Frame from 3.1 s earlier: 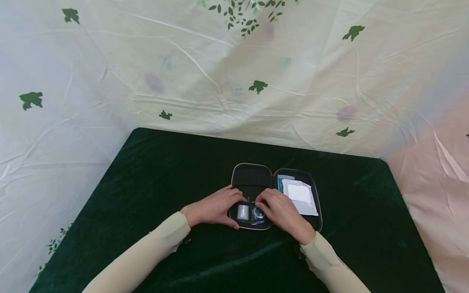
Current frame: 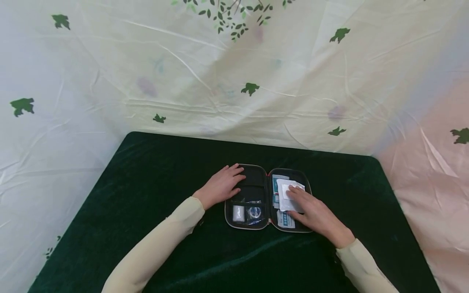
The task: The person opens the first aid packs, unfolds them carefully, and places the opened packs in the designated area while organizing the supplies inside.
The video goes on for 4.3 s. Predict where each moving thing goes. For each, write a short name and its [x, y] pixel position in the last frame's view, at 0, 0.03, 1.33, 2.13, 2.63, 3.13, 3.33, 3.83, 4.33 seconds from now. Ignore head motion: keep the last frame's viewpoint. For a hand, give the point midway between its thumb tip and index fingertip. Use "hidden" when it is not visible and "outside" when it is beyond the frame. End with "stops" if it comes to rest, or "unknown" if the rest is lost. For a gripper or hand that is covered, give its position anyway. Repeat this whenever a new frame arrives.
white gauze packets: [289, 195] [289, 195] [268, 193] [249, 200] [247, 196] [247, 191] [246, 189] [246, 186] hidden
right hand: [288, 202] [288, 202] [275, 200] [250, 209] [246, 206] [246, 202] stops

